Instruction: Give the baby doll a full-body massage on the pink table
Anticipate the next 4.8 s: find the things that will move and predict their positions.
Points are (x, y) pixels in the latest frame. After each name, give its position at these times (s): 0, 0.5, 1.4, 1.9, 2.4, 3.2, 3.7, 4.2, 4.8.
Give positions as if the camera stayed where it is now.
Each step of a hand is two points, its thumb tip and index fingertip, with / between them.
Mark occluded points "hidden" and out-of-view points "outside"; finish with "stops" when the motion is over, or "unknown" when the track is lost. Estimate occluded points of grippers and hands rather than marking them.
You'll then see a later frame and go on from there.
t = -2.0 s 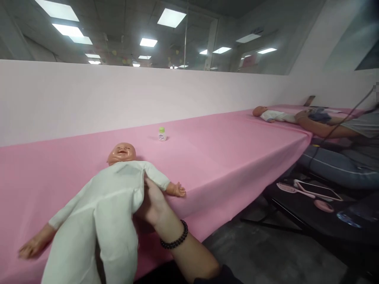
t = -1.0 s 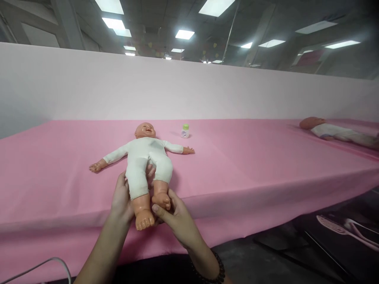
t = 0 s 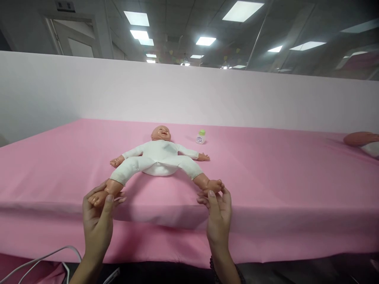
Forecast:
baby doll with white cloth body: (160, 157) (160, 158) (162, 181) (165, 185) stops
left hand: (113, 194)/(103, 186) (111, 189)/(102, 181) (89, 234)/(90, 227) (133, 263)/(134, 259) (158, 242)/(159, 236) (161, 246)/(160, 240) (162, 247)/(157, 243) (161, 242)/(153, 242) (159, 239)/(156, 235)
right hand: (212, 188)/(215, 182) (207, 186)/(216, 174) (234, 233)/(238, 219) (207, 266)/(194, 240) (171, 251)/(168, 234) (160, 243)/(165, 238) (163, 246)/(166, 237) (164, 243)/(170, 238) (161, 246)/(166, 245)

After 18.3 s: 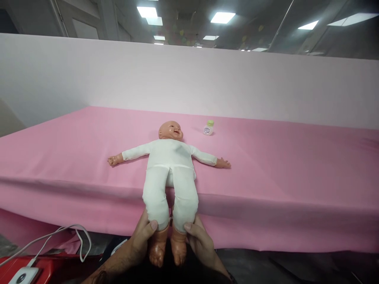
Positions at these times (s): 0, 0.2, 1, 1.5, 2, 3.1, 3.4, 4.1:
baby doll with white cloth body: (170, 166) (170, 164) (169, 159) (170, 154) (169, 142) stops
left hand: (155, 216)/(161, 211) (151, 209)/(154, 200) (161, 203)/(160, 191) (164, 183)/(166, 169) (168, 158)/(166, 156) (165, 191)/(163, 169) (162, 188)/(160, 163) (166, 197)/(160, 165)
right hand: (185, 219)/(179, 209) (187, 211)/(186, 197) (181, 201)/(177, 194) (181, 182)/(177, 174) (173, 155)/(171, 151) (173, 192)/(179, 162) stops

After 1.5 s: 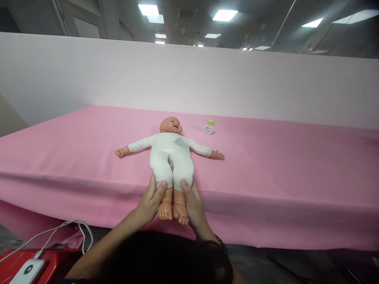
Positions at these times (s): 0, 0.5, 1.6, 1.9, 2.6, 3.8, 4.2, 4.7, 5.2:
baby doll with white cloth body: (171, 151) (170, 140) stops
left hand: (165, 178)/(167, 166) (169, 156)/(167, 154) (166, 187)/(163, 166) (163, 184)/(161, 161) (167, 193)/(161, 163) (168, 186)/(156, 185) (165, 183)/(156, 187) stops
right hand: (181, 178)/(177, 171) (174, 152)/(172, 149) (173, 188)/(180, 160) (176, 185)/(181, 160) (176, 188)/(181, 161) (182, 186)/(185, 184) (183, 182)/(188, 187) stops

